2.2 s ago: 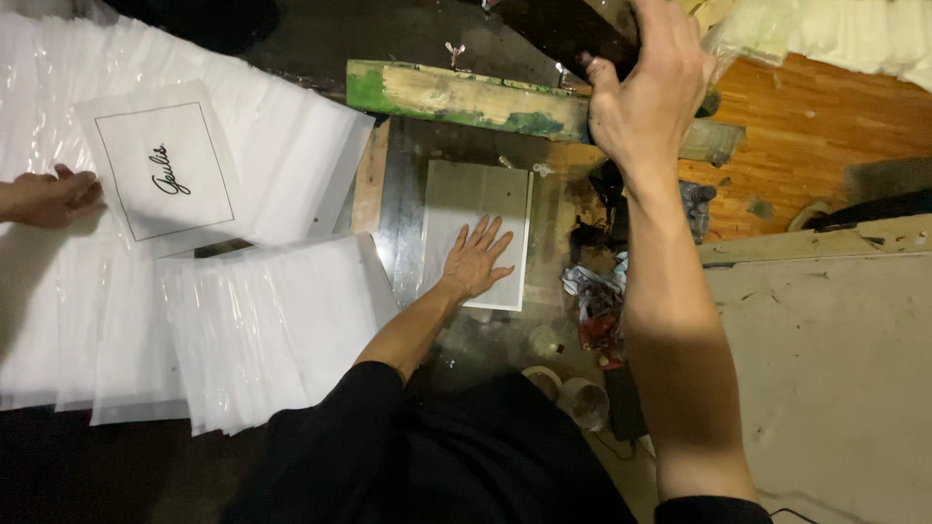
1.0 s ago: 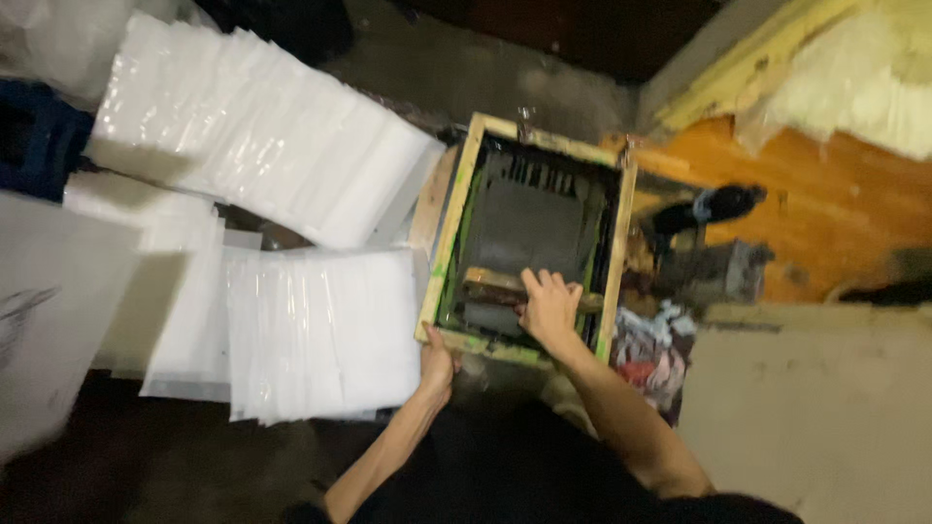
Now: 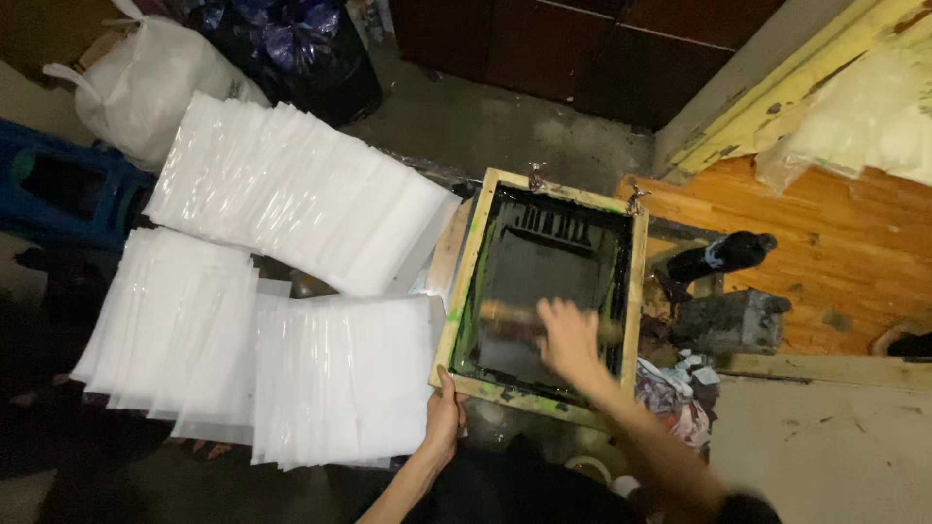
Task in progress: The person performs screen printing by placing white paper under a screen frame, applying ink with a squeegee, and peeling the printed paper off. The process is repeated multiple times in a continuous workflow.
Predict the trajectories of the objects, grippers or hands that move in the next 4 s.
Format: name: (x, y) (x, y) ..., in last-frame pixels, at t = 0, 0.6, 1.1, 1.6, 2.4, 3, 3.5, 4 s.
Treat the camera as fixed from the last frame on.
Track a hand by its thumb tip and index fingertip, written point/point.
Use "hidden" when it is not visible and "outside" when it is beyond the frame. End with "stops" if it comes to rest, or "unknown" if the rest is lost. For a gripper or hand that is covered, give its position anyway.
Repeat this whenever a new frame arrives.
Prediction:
wooden screen printing frame: (542, 295) (592, 261) (610, 217) (622, 185) (612, 210) (571, 257) (543, 301) (533, 301)
wooden squeegee: (546, 323) (666, 215) (686, 163) (700, 125) (677, 163) (600, 325) (565, 215) (542, 358)
translucent white plastic bag: hidden (532, 314) (243, 301) (197, 295) stops
translucent white plastic bag: hidden hidden hidden (332, 427) (533, 294) hidden hidden hidden
left hand: (441, 369)/(466, 397) (479, 332)/(472, 322) (210, 346)/(213, 356) (425, 399)/(424, 368) (558, 343)/(558, 311) (529, 402)/(523, 368) (497, 401)/(482, 382) (473, 390)/(474, 397)
right hand: (543, 343)/(541, 312) (671, 260)/(691, 209) unknown

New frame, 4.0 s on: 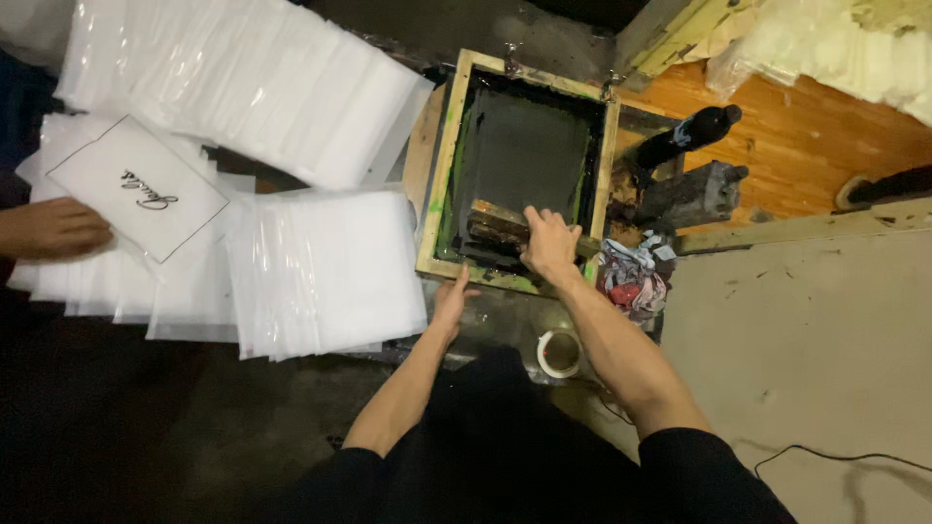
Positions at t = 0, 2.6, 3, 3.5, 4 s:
wooden screen printing frame: (521, 175) (616, 23) (634, 32) (629, 40) (526, 163)
wooden squeegee: (530, 233) outside outside outside (553, 166)
translucent white plastic bag: hidden (430, 251) (517, 186) (523, 185) hidden
left hand: (467, 263)/(464, 276) (445, 262)/(450, 236) (543, 211)/(541, 179) (551, 209)/(550, 177) (434, 247)/(459, 260)
right hand: (525, 259)/(527, 221) outside outside (690, 19)/outside (544, 181)/(539, 154)

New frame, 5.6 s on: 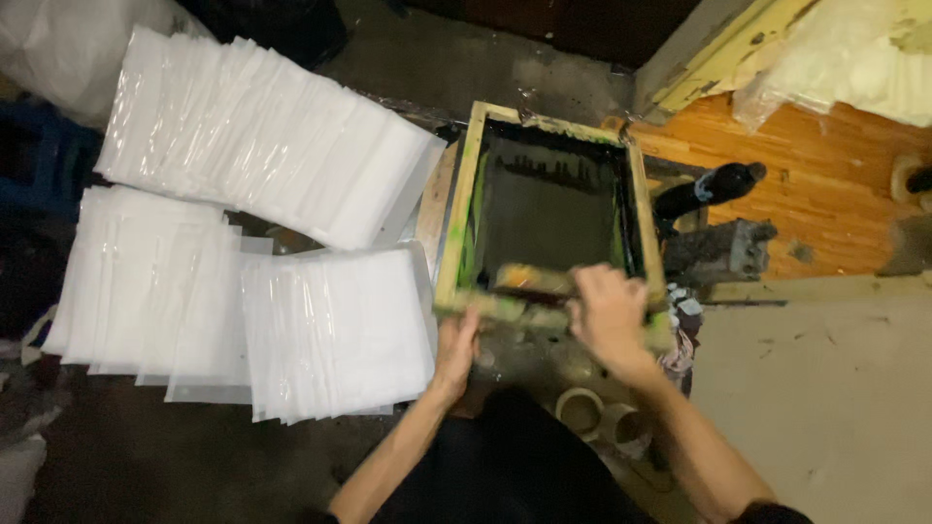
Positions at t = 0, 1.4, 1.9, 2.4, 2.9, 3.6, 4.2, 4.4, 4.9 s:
wooden screen printing frame: (550, 218) (618, 86) (645, 119) (631, 146) (534, 242) (531, 248) (528, 244) (529, 249) (576, 203)
wooden squeegee: (561, 287) hidden (696, 47) (698, 74) (560, 188) (534, 308) (544, 216) (547, 180) (621, 195)
translucent white plastic bag: hidden (375, 325) (535, 255) (535, 256) hidden hidden hidden hidden (529, 284)
left hand: (474, 306)/(482, 323) (411, 336)/(412, 311) (555, 295)/(557, 261) (558, 293)/(557, 255) (488, 344)/(480, 345) (492, 352)/(482, 342) (486, 363)/(478, 348) (479, 366)/(481, 349) (514, 268)/(488, 280)
right hand: (578, 303)/(581, 276) (716, 82)/(718, 43) (701, 84)/(757, 20) (701, 121)/(743, 60) (558, 200)/(551, 185) (538, 331)/(532, 293) (542, 232)/(540, 205) (540, 196)/(548, 175) (645, 245)/(660, 187)

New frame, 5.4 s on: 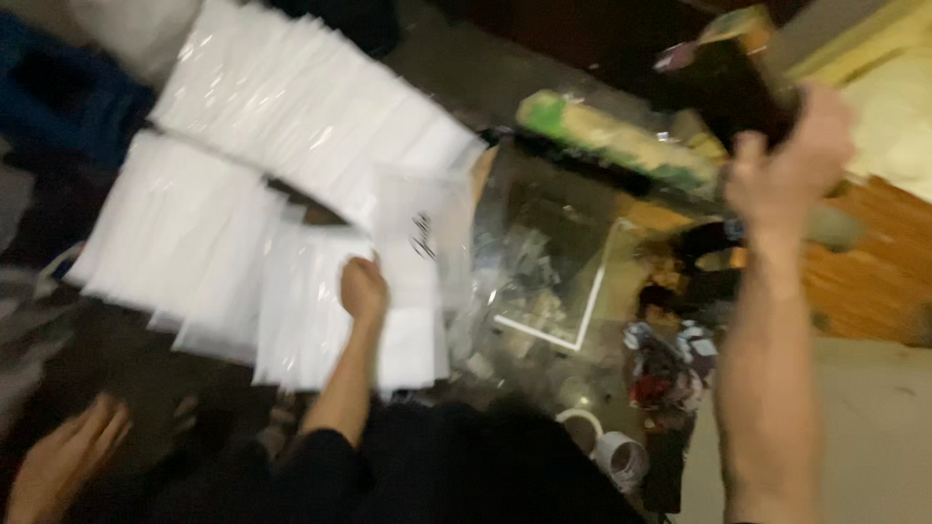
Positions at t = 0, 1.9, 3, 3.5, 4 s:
wooden screen printing frame: (670, 163) (678, 162) (552, 241) (543, 250) (567, 237)
wooden squeegee: (743, 87) (738, 121) (555, 306) (569, 215) (582, 298)
left hand: (372, 256)/(369, 267) (573, 289)/(576, 259) (493, 342)/(483, 335) (490, 349)/(487, 346) (507, 332)/(505, 331)
right hand: (750, 140)/(787, 99) (741, 132)/(787, 108) (549, 327)/(559, 297) (568, 235)/(574, 199) (590, 315)/(592, 283)

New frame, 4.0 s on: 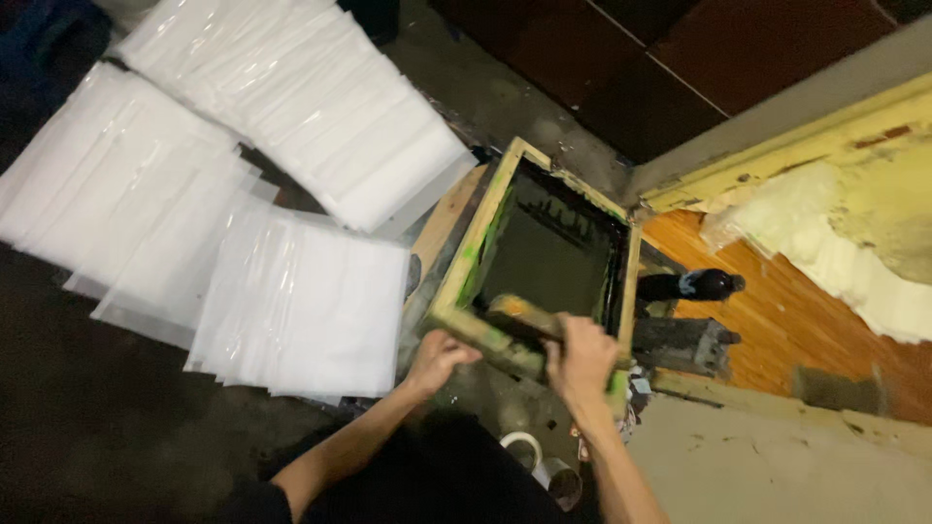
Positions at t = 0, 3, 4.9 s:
wooden screen printing frame: (546, 269) (679, 178) (647, 195)
wooden squeegee: (550, 329) (761, 108) (723, 175)
left hand: (475, 353)/(471, 352) (214, 268)/(202, 269) (436, 357)/(450, 330)
right hand: (555, 347)/(563, 317) (750, 147)/(790, 117) (745, 186)/(737, 200)

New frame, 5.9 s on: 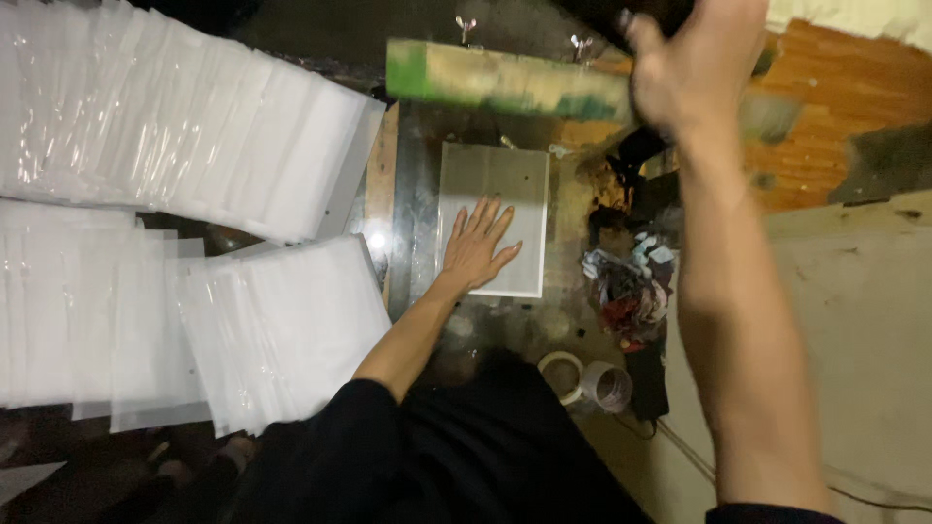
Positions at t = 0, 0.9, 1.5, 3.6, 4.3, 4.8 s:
wooden screen printing frame: (575, 90) (491, 216) (481, 212) (579, 41) (592, 57) (530, 148)
wooden squeegee: (633, 17) (512, 216) (495, 299) hidden (642, 3) (577, 144)
translucent white plastic bag: (492, 220) hidden hidden (140, 228) (140, 228) hidden
translucent white plastic bag: hidden hidden hidden (328, 329) (494, 219) (491, 265)
left hand: (517, 246)/(510, 209) (453, 325)/(449, 310) (447, 342)/(443, 338) (364, 346)/(355, 314) (515, 248)/(512, 210) (499, 268)/(476, 240)
right hand: (627, 9)/outside (524, 234)/(513, 215) (503, 307)/(494, 282) (710, 34)/outside outside (611, 179)/(619, 151)

